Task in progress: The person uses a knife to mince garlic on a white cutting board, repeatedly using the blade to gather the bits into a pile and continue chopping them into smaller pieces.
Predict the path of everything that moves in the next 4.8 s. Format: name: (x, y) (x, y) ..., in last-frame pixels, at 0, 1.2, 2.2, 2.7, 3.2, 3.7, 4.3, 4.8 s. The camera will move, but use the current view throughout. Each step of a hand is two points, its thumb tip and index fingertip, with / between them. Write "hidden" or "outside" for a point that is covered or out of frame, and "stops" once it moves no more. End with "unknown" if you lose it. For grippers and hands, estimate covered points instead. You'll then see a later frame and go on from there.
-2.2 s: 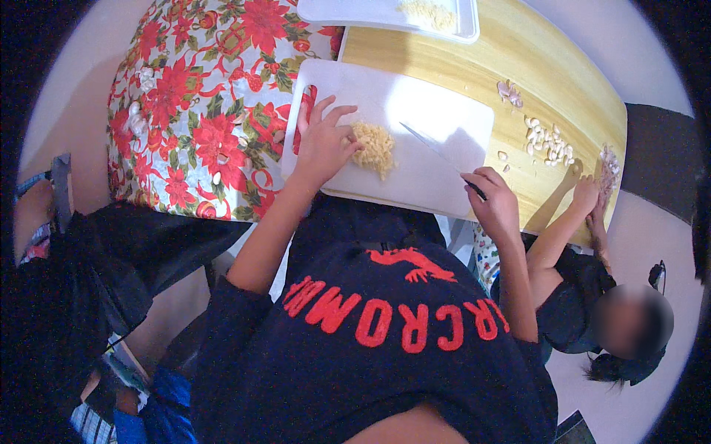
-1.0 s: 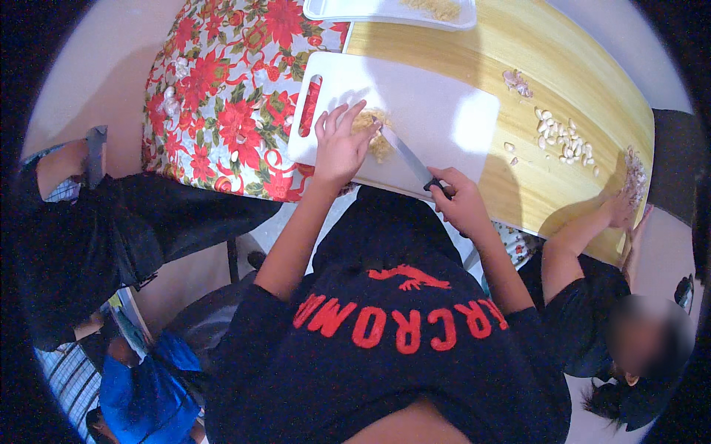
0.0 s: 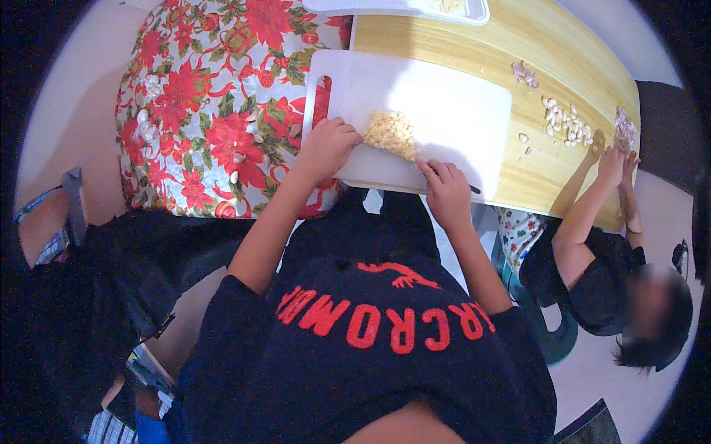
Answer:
black-handled kitchen knife: (420, 164) (423, 173) (428, 135) (420, 135) (425, 127) (413, 123) (412, 109) (413, 96)
left hand: (349, 146)/(357, 139) (360, 168)/(364, 158) (357, 153)/(361, 141) (351, 150)/(355, 136) (349, 152)/(353, 138) (342, 143)/(346, 128) (346, 138)/(350, 123) (345, 135)/(348, 123)
right hand: (431, 180)/(420, 162) (443, 188)/(430, 171) (445, 150)/(425, 135) (440, 148)/(421, 135) (441, 139)/(419, 129) (431, 134)/(408, 123) (433, 115)/(410, 105) (429, 107)/(407, 100)

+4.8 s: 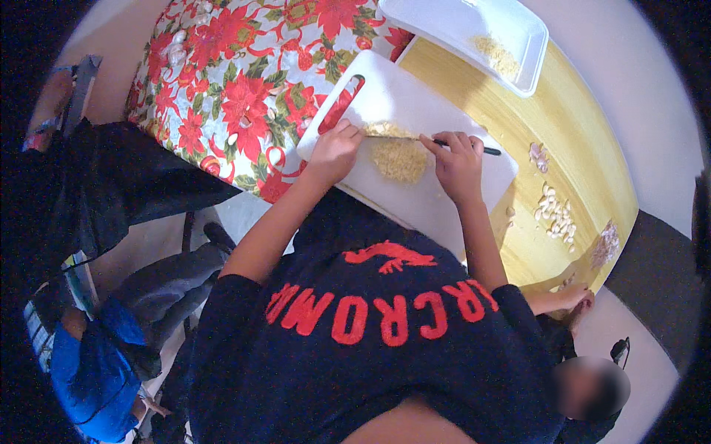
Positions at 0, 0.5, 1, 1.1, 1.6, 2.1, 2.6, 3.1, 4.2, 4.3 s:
black-handled kitchen knife: (428, 141) (415, 125) (420, 140) (417, 144) (420, 151) (413, 146) (419, 163) (441, 132) (418, 178) (421, 172)
left hand: (351, 149)/(358, 139) (343, 139)/(349, 131) (345, 139)/(352, 131) (344, 144)/(351, 135) (346, 143)/(352, 134) (342, 158)/(345, 153) (348, 160)/(348, 159) (367, 129)/(367, 126) (362, 140)/(364, 136) (361, 139)/(364, 135)
right hand: (438, 156)/(421, 141) (433, 134)/(411, 122) (432, 150)/(415, 134) (431, 157)/(413, 141) (428, 165)/(413, 152) (426, 156)/(405, 146) (427, 174)/(409, 162) (455, 146)/(438, 131) (431, 184)/(421, 167) (431, 186)/(420, 169)

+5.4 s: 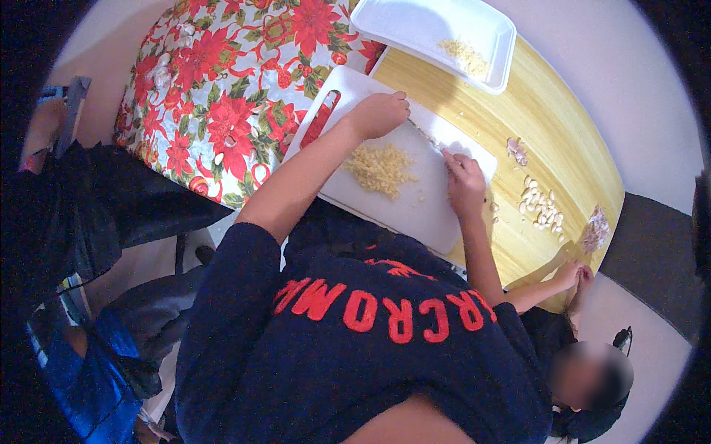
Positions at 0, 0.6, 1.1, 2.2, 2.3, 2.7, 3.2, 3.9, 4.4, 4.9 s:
black-handled kitchen knife: (443, 151) (405, 178) (400, 177) (401, 193) (403, 196) (426, 189) (436, 209) (394, 125) (430, 175) (426, 184)
left hand: (390, 121)/(394, 118) (364, 140)/(371, 132) (362, 138)/(367, 130) (394, 225)/(407, 189) (393, 215)/(402, 178) (395, 197)/(393, 152) (395, 201)/(389, 163) (336, 171)/(334, 165) (345, 179)/(341, 170) (358, 176)/(358, 166)
right hand: (449, 169)/(443, 154) (409, 198)/(403, 179) (400, 197)/(395, 182) (404, 201)/(412, 190) (406, 206)/(417, 194) (438, 225)/(437, 205) (460, 237)/(450, 225) (421, 136)/(398, 124) (456, 195)/(437, 177) (453, 212)/(443, 189)

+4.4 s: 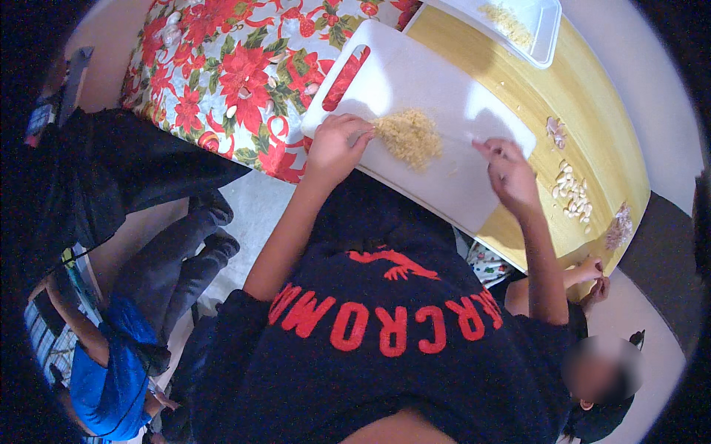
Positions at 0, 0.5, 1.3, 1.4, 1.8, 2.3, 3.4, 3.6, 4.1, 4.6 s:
black-handled kitchen knife: (467, 142) (462, 152) (452, 145) (450, 144) (450, 147) (445, 145) (437, 152) (442, 155) (449, 155) (446, 140)
left hand: (372, 136)/(369, 127) (387, 135)/(388, 124) (414, 99)/(409, 95) (413, 100)/(409, 97) (413, 101)/(409, 99) (413, 100)/(411, 92) (410, 100)/(405, 97) (408, 99)/(403, 96) (402, 96)/(400, 97) (393, 106)/(393, 102)
right hand: (493, 168)/(474, 145) (488, 186)/(480, 160) (464, 186)/(463, 151) (460, 186)/(459, 150) (458, 191)/(460, 154) (453, 190)/(453, 151) (449, 193)/(446, 156) (455, 196)/(452, 161) (468, 189)/(460, 156) (472, 166)/(454, 141)

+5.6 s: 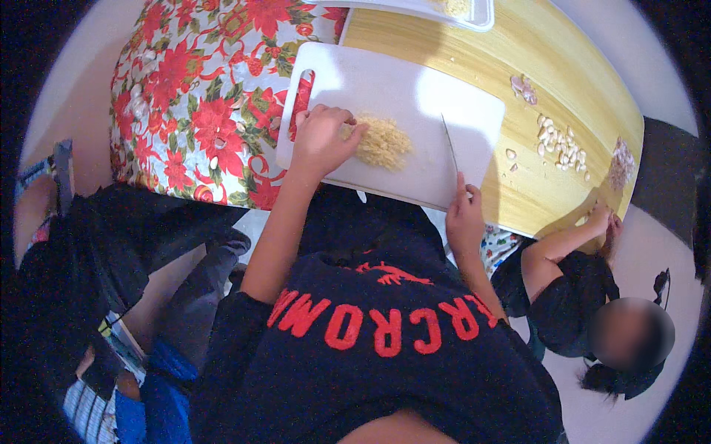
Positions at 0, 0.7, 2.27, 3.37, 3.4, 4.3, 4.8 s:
black-handled kitchen knife: (455, 164) (402, 161) (388, 175) (383, 170) (380, 170) (385, 160) (393, 160)
left hand: (360, 125)/(351, 124) (392, 180)/(408, 155) (326, 93)/(358, 108) (310, 102)/(356, 120) (310, 101)/(360, 120) (365, 149)/(350, 111) (371, 154)/(360, 113)
right hand: (454, 201)/(456, 171) (402, 185)/(409, 164) (399, 211)/(400, 194) (399, 208)/(400, 185) (396, 209)/(397, 185) (403, 205)/(401, 174) (405, 196)/(405, 167)

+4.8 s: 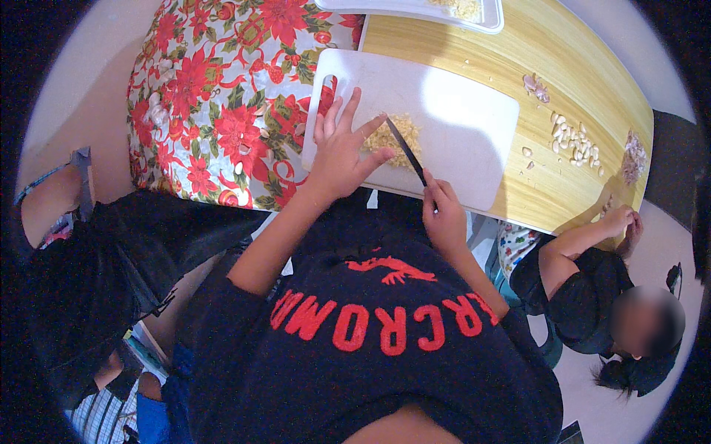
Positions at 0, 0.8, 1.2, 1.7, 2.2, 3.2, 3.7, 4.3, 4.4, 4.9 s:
black-handled kitchen knife: (414, 162) (421, 168) (428, 170) (427, 168) (410, 171) (457, 176) (405, 166) (400, 172) (401, 174) (416, 159)
left hand: (395, 157)/(381, 117) (375, 175)/(385, 137) (372, 176)/(382, 140) (387, 171)/(385, 127) (386, 172)/(386, 130) (366, 144)/(369, 128) (337, 116)/(335, 98) (401, 95)/(405, 73) (403, 97)/(409, 74) (389, 88)/(397, 68)
right hand: (427, 196)/(427, 169) (440, 198)/(434, 173) (448, 196)/(442, 174) (437, 207)/(435, 180) (429, 207)/(426, 182) (453, 211)/(460, 188) (398, 198)/(404, 173) (406, 199)/(405, 175) (408, 197)/(405, 177) (428, 185)/(420, 159)

